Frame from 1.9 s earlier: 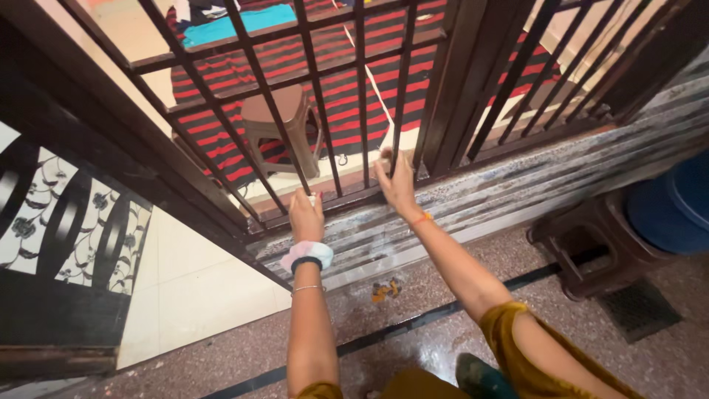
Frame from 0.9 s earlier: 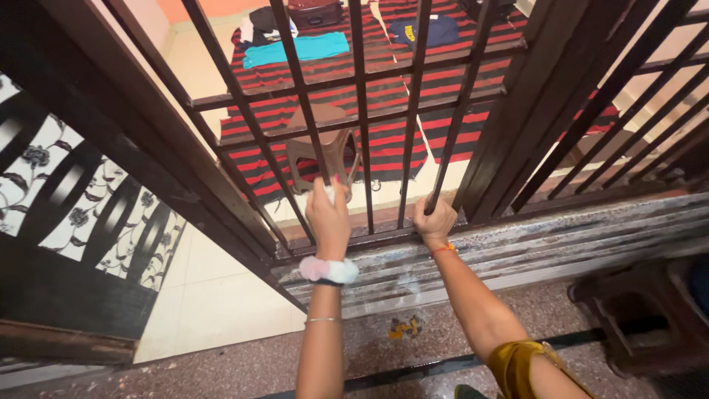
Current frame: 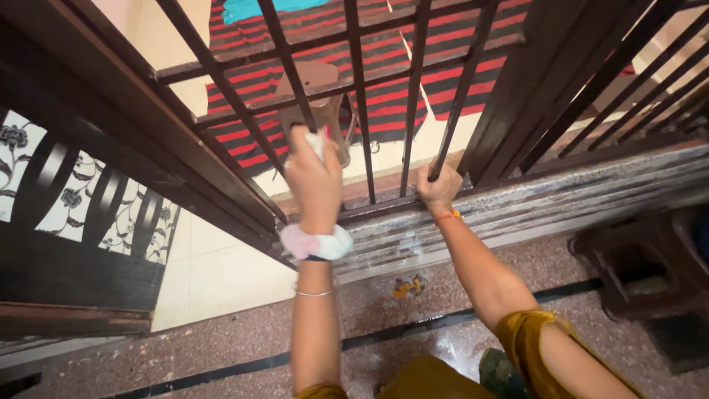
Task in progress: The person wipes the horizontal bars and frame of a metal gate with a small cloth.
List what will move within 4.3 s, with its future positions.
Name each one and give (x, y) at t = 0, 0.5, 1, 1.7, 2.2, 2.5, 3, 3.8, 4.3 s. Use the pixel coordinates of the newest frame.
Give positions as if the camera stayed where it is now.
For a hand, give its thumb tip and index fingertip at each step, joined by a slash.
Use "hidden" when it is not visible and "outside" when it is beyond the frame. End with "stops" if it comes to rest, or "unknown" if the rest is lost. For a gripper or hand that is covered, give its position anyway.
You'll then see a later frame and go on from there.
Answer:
small white cloth: (316, 142) (343, 207) (316, 137) (344, 210) (270, 144) (277, 163) (307, 214) (289, 182) (313, 220)
left hand: (328, 138)/(315, 130) (347, 200)/(334, 194) (326, 127)/(320, 122) (347, 209)/(338, 199) (278, 138)/(257, 127) (282, 148)/(277, 155) (312, 201)/(305, 203) (296, 167)/(295, 167) (318, 219)/(302, 204)

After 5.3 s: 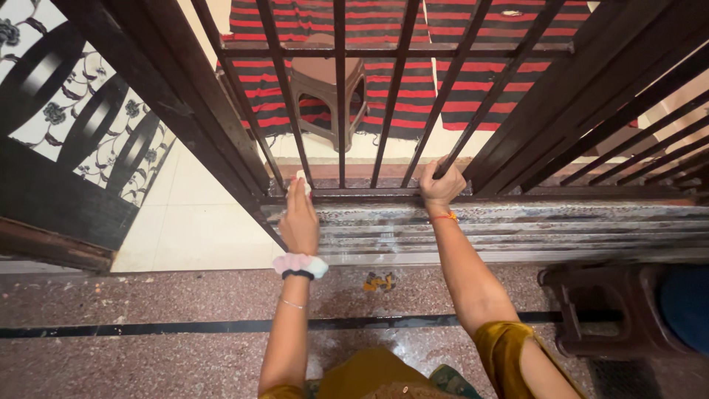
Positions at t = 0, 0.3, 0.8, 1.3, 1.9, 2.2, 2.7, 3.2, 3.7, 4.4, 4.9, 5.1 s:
small white cloth: (302, 182) (303, 182) (304, 184) (313, 195) (387, 198) (313, 198) (307, 195) (307, 191) (314, 173) (343, 177) (400, 194) (402, 191)
left hand: (306, 196)/(301, 178) (297, 195)/(297, 176) (302, 195)/(303, 183) (306, 198)/(306, 187) (375, 201)/(383, 192) (306, 210)/(304, 190) (300, 197)/(296, 194) (298, 195)/(297, 182) (321, 189)/(318, 187) (352, 193)/(352, 193) (394, 197)/(393, 192) (394, 195)/(394, 188)
right hand: (432, 155)/(435, 161) (432, 155)/(435, 163) (434, 155)/(436, 161) (434, 154)/(436, 161) (436, 160)/(439, 167) (434, 159)/(436, 163) (432, 159)/(434, 164) (434, 159)/(437, 163) (433, 156)/(434, 160) (429, 160)/(432, 168) (423, 170)/(437, 167) (419, 202)/(423, 191)

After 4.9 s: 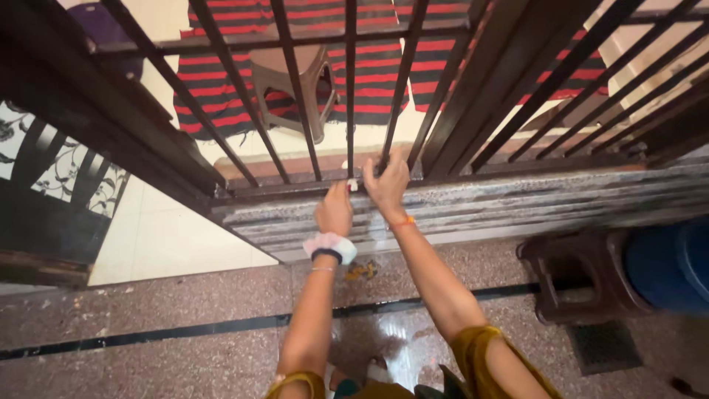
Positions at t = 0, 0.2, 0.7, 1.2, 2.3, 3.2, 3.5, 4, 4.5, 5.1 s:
small white cloth: (352, 184) (354, 181) (356, 186) (358, 192) hidden hidden hidden hidden hidden (440, 87)
left hand: (347, 188)/(346, 183) (346, 186)/(346, 178) (344, 194)/(340, 173) (239, 142)/(235, 114) (263, 83)/(255, 74) (266, 95)/(257, 86) (266, 93)/(260, 83) (270, 93)/(260, 82) (274, 100)/(262, 84) (268, 92)/(257, 81)
right hand: (369, 158)/(383, 154) (366, 192)/(369, 181) (345, 195)/(341, 177) (369, 200)/(362, 180) (371, 179)/(371, 175) (257, 198)/(248, 191) (323, 186)/(322, 181) (339, 178)/(342, 162) (255, 200)/(251, 196) (439, 90)/(447, 68)

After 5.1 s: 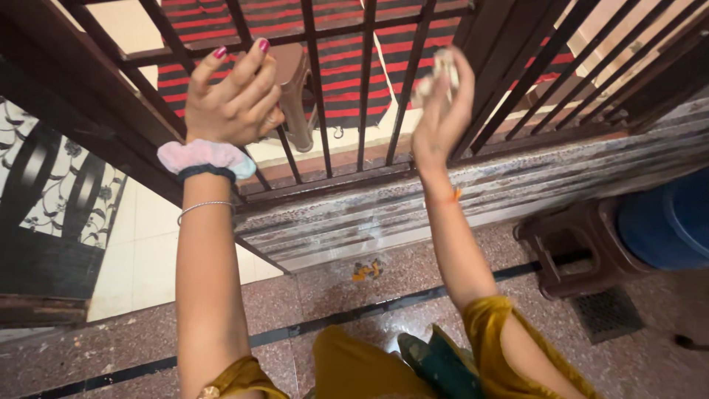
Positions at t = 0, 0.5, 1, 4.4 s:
small white cloth: (439, 73) (389, 147) (395, 111) hidden
left hand: (276, 93)/(265, 84) (281, 94)/(270, 84) (279, 99)/(269, 89) (153, 123)/(193, 114)
right hand: (439, 76)/(443, 54) (389, 126)/(388, 127) (382, 111)/(404, 83) (374, 183)/(381, 177)

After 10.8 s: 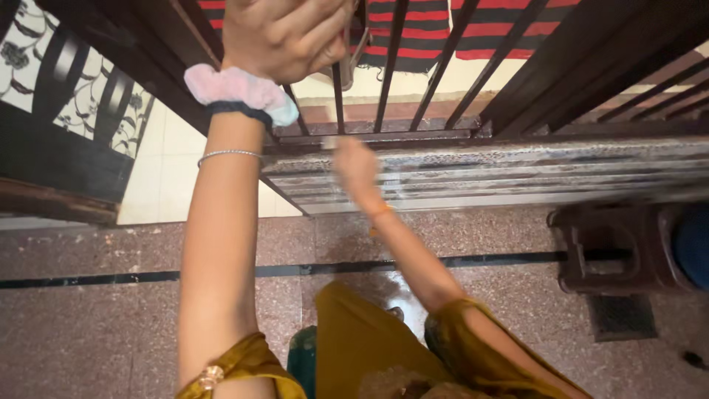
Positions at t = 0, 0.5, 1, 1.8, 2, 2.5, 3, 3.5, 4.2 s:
small white cloth: (330, 143) (447, 135) (292, 142) (280, 145) (377, 138) (322, 137) (396, 147) (453, 110) (412, 112)
left hand: (333, 32)/(338, 1) (316, 19)/(326, 4) (321, 23)/(322, 1) (316, 19)/outside (317, 11)/outside (324, 9)/outside (318, 11)/outside (314, 9)/outside (316, 7)/outside
right hand: (340, 145)/(339, 140) (453, 138)/(455, 127) (306, 145)/(300, 141) (295, 149)/(282, 135) (385, 142)/(383, 131) (334, 146)/(332, 144) (402, 153)/(399, 144) (460, 107)/(460, 97) (422, 111)/(416, 101)

